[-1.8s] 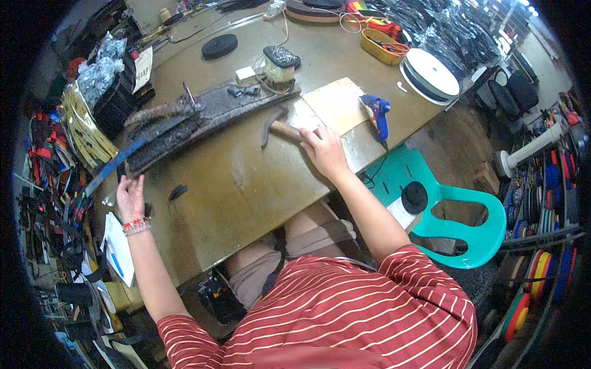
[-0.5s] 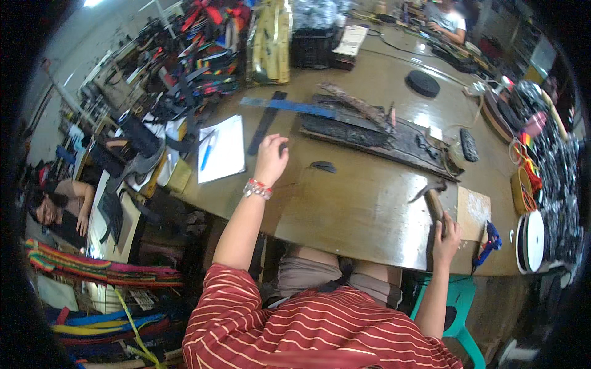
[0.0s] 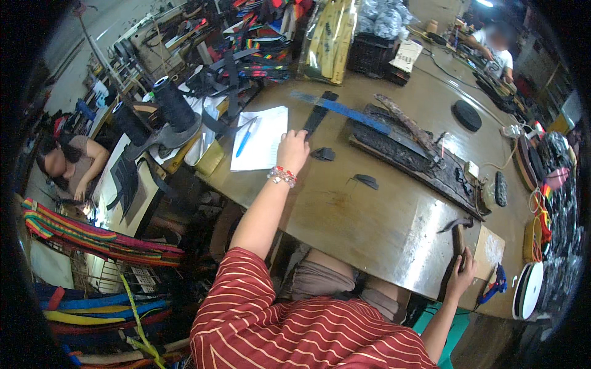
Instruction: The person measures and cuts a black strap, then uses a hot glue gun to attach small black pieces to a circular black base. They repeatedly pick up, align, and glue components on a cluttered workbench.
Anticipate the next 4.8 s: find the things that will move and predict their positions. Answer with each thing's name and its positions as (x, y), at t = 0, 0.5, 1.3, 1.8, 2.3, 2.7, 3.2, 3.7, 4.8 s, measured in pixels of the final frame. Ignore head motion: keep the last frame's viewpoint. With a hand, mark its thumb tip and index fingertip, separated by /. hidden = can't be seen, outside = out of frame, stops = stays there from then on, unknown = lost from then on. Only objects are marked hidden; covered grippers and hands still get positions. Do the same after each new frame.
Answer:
black strap with white label: (231, 90) (231, 90) (230, 82) (244, 63) (393, 239) (416, 229) (413, 233) (396, 234) (349, 103)
left hand: (305, 144)/(304, 133) (280, 135)/(274, 129) (237, 95)/(226, 90) (245, 60)/(232, 51) (369, 254)/(386, 252) (379, 238)/(395, 237) (379, 231)/(384, 216) (373, 235)/(382, 225) (340, 94)/(337, 93)
right hand: (461, 258)/(468, 249) (465, 248)/(468, 244) (458, 247)/(465, 240) (456, 246)/(464, 240) (441, 253)/(444, 242) (455, 257)/(492, 233) (438, 251)/(443, 236) (433, 251)/(437, 242) (457, 250)/(458, 248)

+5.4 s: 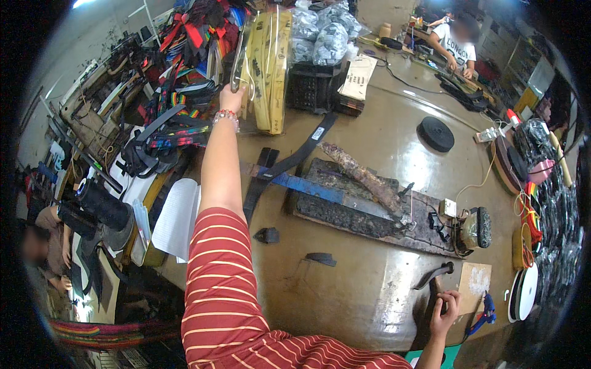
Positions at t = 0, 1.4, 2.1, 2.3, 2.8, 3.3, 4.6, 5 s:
clear bag of yellow templates: (262, 72) (358, 362) (351, 344) (349, 343) (349, 267) (260, 65) (304, 84) (304, 84)
yellow template strip: hidden hidden (380, 310) (451, 323) (446, 324) (399, 314) (391, 309) (391, 309)
roll of black webbing: (436, 134) (436, 134) (436, 134) (436, 134) (436, 134) (436, 134) (436, 134) (429, 164)
left hand: (242, 85)/(235, 84) (317, 317)/(313, 305) (322, 312)/(318, 292) (336, 321)/(336, 293) (222, 235)/(229, 220) (230, 58)/(227, 52) (257, 253)/(266, 252) (269, 256)/(277, 256)
right hand: (439, 301)/(440, 298) (412, 330)/(425, 319) (425, 301)/(426, 299) (502, 310)/(499, 305) (494, 320)/(490, 316) (459, 300)/(454, 302) (433, 150)/(435, 140) (421, 170)/(440, 141)

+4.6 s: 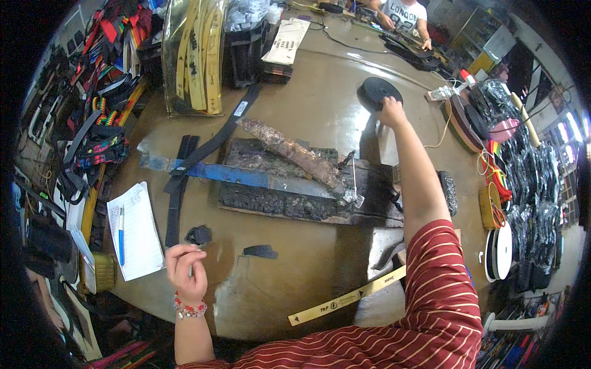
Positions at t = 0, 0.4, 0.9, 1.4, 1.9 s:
roll of black webbing: (381, 94) (375, 127) (425, 135) (340, 305) (308, 296)
claw hammer with wooden handle: (397, 258) (397, 258) (397, 258) (401, 259) (490, 233)
left hand: (192, 258)/(199, 256) (205, 258)/(212, 258) (234, 270)/(238, 261) (315, 295)/(318, 280) (285, 292)/(288, 277)
right hand: (379, 111)/(381, 101) (367, 134)/(386, 102) (426, 134)/(449, 115) (405, 272)/(415, 258) (481, 244)/(486, 242)

